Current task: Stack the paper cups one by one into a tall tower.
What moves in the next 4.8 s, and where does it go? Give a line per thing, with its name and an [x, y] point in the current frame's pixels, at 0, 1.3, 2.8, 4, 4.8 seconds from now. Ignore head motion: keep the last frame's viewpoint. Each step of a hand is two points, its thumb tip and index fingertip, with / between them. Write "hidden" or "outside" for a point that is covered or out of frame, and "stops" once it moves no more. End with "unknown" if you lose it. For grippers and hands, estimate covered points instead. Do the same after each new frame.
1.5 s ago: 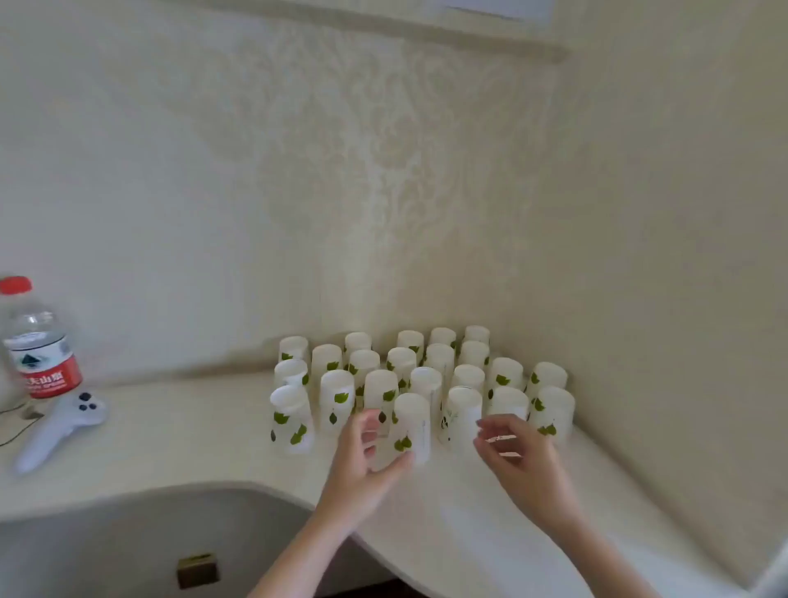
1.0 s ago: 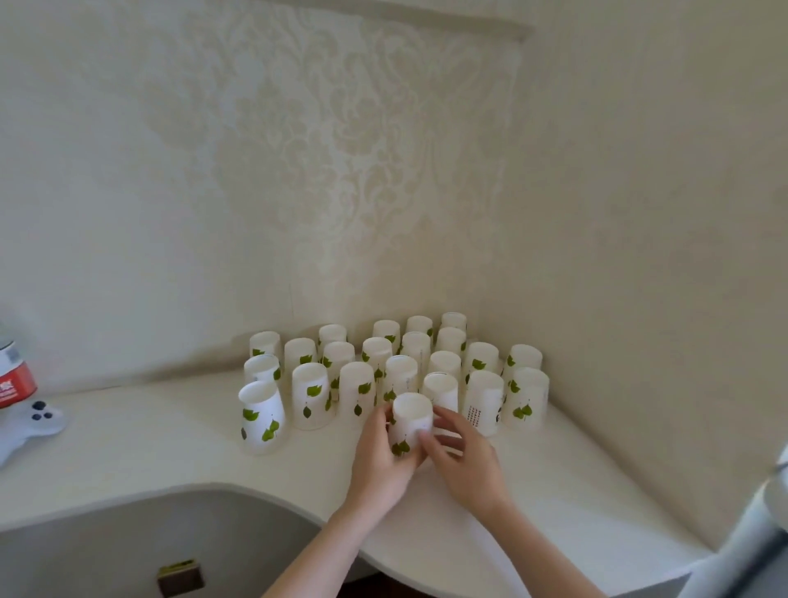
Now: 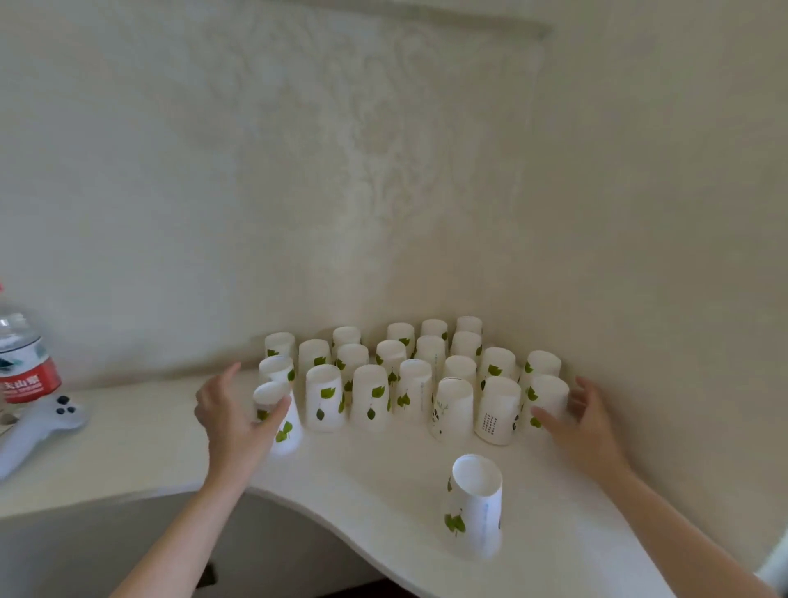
white leaf-print paper cup: [278, 417] [446, 500] hidden hidden hidden
white leaf-print paper cup: [543, 404] [460, 442] hidden hidden hidden
white leaf-print paper cup: [369, 395] [369, 395] [450, 454] hidden hidden
white panda-print paper cup: [497, 411] [497, 411] [536, 393] [448, 466] hidden
white leaf-print paper cup: [324, 396] [324, 396] [324, 396] [334, 357] [450, 452]
white panda-print paper cup: [452, 408] [452, 408] [452, 408] [451, 404] [545, 383]
left hand: [289, 404]/[241, 371] [465, 520]/[444, 442] [469, 482]/[452, 419] [351, 357]/[319, 324] [471, 473]/[455, 412]
right hand: [532, 412]/[574, 382] [453, 459]/[464, 411] [530, 404]/[535, 380] [446, 424]/[460, 393] [540, 401]/[547, 377]

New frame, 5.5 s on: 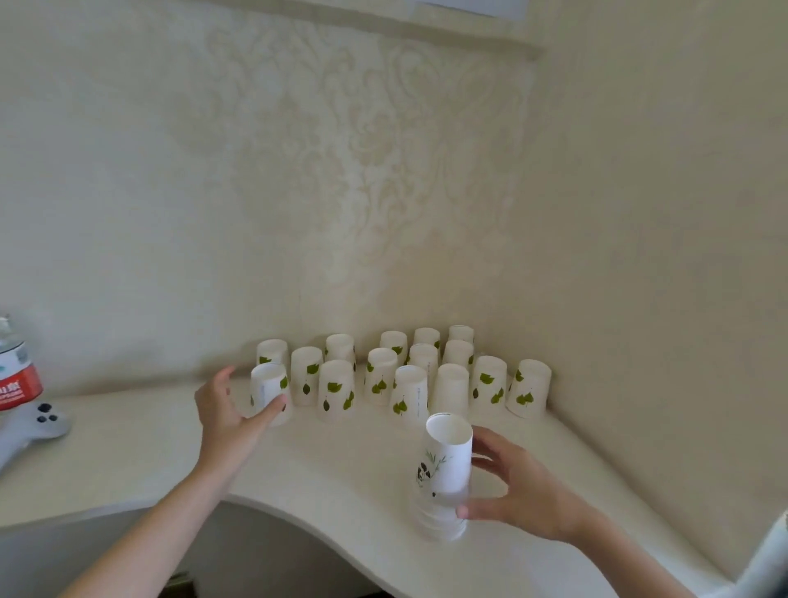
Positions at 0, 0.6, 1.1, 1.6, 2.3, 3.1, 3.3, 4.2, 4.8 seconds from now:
white leaf-print paper cup: [271, 392] [272, 361] [460, 406] [449, 453] hidden hidden hidden hidden hidden
white leaf-print paper cup: [529, 387] [525, 388] [546, 403] [478, 372] [442, 447] [426, 439] hidden hidden hidden
white leaf-print paper cup: [336, 388] [336, 388] [336, 388] [336, 388] [341, 388] [434, 386] [427, 421] hidden hidden
white leaf-print paper cup: [489, 383] [489, 383] [489, 383] [489, 383] [489, 383] [488, 380] [486, 383] [424, 409] [425, 428]
white leaf-print paper cup: [307, 374] [307, 374] [307, 374] [307, 374] [307, 374] [307, 374] [307, 374] [311, 371] [316, 335]
left hand: [285, 400]/[238, 368] [281, 358]/[253, 328] [470, 399]/[477, 352] [454, 479]/[439, 398] [357, 382]/[339, 351] [448, 378]/[451, 339] [447, 424]/[451, 378] [327, 374]/[293, 349] [328, 329]/[307, 306]
right hand: [455, 506]/[450, 433] [518, 382]/[518, 353] [545, 394]/[547, 370] [485, 356]/[478, 317] [437, 448]/[425, 405] [480, 385]/[487, 350] [481, 383]/[484, 359] [420, 411]/[415, 343] [445, 403]/[477, 368]

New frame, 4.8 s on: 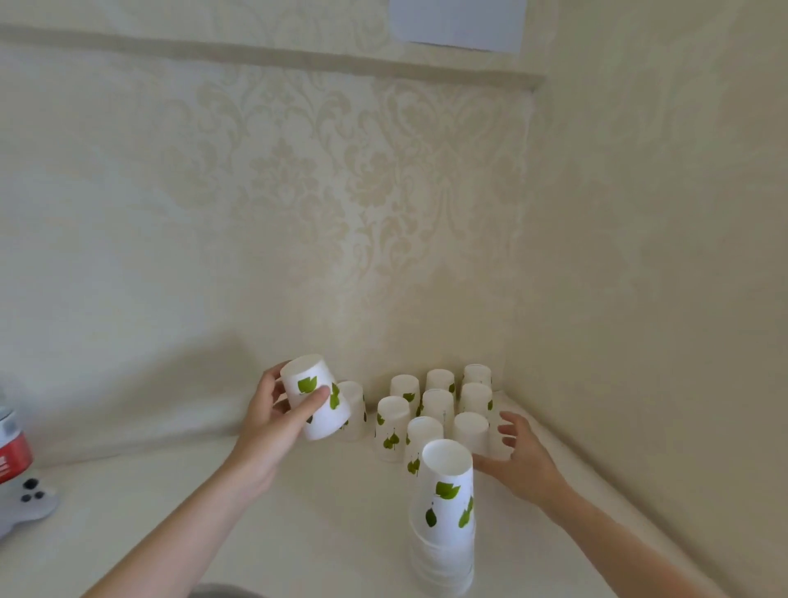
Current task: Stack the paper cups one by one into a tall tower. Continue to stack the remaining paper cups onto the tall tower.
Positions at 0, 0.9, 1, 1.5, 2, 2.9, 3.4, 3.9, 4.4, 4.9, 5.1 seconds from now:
white leaf-print paper cup: [315, 396] [447, 487] [447, 488] hidden hidden hidden hidden hidden hidden hidden hidden
white paper cup: [470, 436] [531, 412] [501, 416] [438, 464] [434, 465] hidden hidden hidden hidden hidden hidden
white leaf-print paper cup: [273, 419] [273, 419] [273, 419] [273, 419] [277, 412] [437, 439] [435, 491] hidden hidden hidden hidden
white leaf-print paper cup: [475, 401] [475, 401] [475, 401] [475, 401] [475, 401] [522, 416] [437, 425] [439, 469] stops
white leaf-print paper cup: [392, 425] [392, 425] [392, 425] [392, 425] [392, 425] [392, 425] [392, 425] [392, 425] [358, 378] [447, 394] [443, 416]
white leaf-print paper cup: [437, 407] [437, 407] [437, 407] [437, 407] [437, 407] [437, 407] [437, 407] [437, 407] [434, 405] [536, 404] [545, 382]
left hand: [329, 387]/[306, 361] [475, 502]/[454, 440] [468, 514]/[444, 443] [282, 435]/[248, 409] [294, 410]/[265, 399] [451, 459]/[436, 407] [457, 508]/[438, 443] [383, 427]/[368, 397] [369, 378]/[353, 350] [458, 394]/[446, 350] [452, 422]/[442, 373]
right hand: [464, 461]/[497, 416] [526, 422]/[528, 397] [497, 431]/[495, 397] [433, 494]/[434, 435] [506, 432]/[499, 427] [516, 412]/[531, 396] [434, 433]/[438, 398] [484, 442]/[472, 415] [425, 419]/[438, 387] [533, 396]/[549, 377] [551, 375]/[561, 353]

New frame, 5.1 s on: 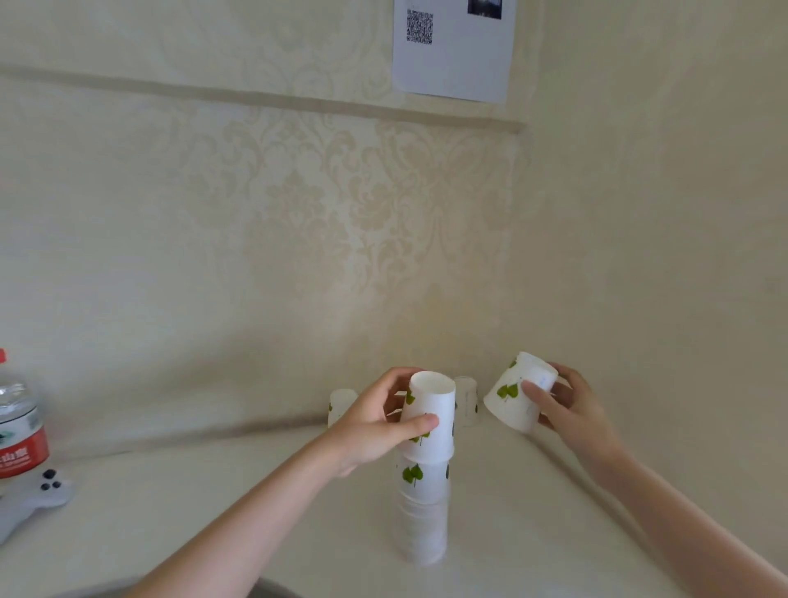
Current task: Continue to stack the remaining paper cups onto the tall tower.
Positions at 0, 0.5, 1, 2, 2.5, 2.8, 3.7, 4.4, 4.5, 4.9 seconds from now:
white leaf-print paper cup: [428, 415] [423, 472] hidden hidden hidden hidden hidden hidden hidden hidden
white leaf-print paper cup: [520, 391] [437, 405] [424, 449] [424, 449] hidden hidden hidden hidden hidden hidden
white leaf-print paper cup: [342, 407] [342, 407] [342, 407] [414, 359] [425, 443] [441, 501] hidden hidden hidden hidden
white leaf-print paper cup: [464, 401] [464, 401] [464, 401] [485, 353] [453, 388] [444, 431] [465, 433] hidden hidden hidden
white leaf-print paper cup: [404, 440] [404, 440] [404, 440] [404, 440] [404, 440] [404, 440] [401, 435] [468, 428] stops
left hand: [436, 421]/[429, 379] [383, 477]/[387, 418] [339, 411]/[323, 383] [425, 357]/[413, 320] [443, 474]/[430, 425] [459, 515]/[441, 450] [420, 446]/[397, 421] [481, 460]/[472, 412] [456, 416]/[449, 391] [414, 415]/[387, 395]
right hand: [524, 384]/[534, 365] [439, 406]/[449, 372] [484, 378]/[484, 372] [480, 345]/[501, 330] [453, 383]/[458, 352] [443, 432]/[440, 388] [461, 454]/[466, 415] [515, 424]/[504, 425] [514, 424]/[504, 426] [514, 439]/[509, 434]

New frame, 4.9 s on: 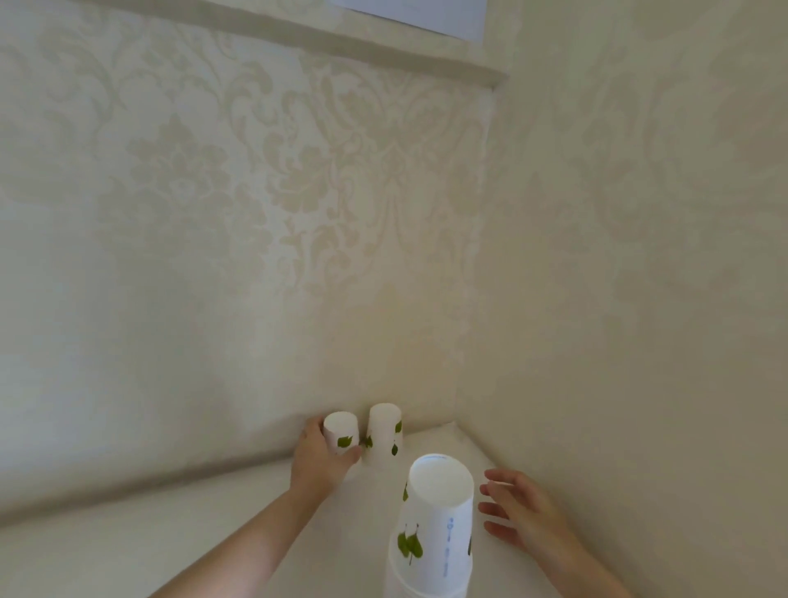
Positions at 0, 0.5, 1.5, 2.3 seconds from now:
white leaf-print paper cup: [342, 436] [433, 392] [311, 460] hidden
white leaf-print paper cup: [384, 432] [384, 432] [384, 432] [361, 537]
left hand: [364, 453]/[330, 425] [455, 403]/[435, 355] [334, 500]/[325, 437] outside/[304, 499]
right hand: [491, 489]/[484, 481] [519, 505]/[514, 493] [366, 437]/[394, 422] [350, 541]/[364, 461]

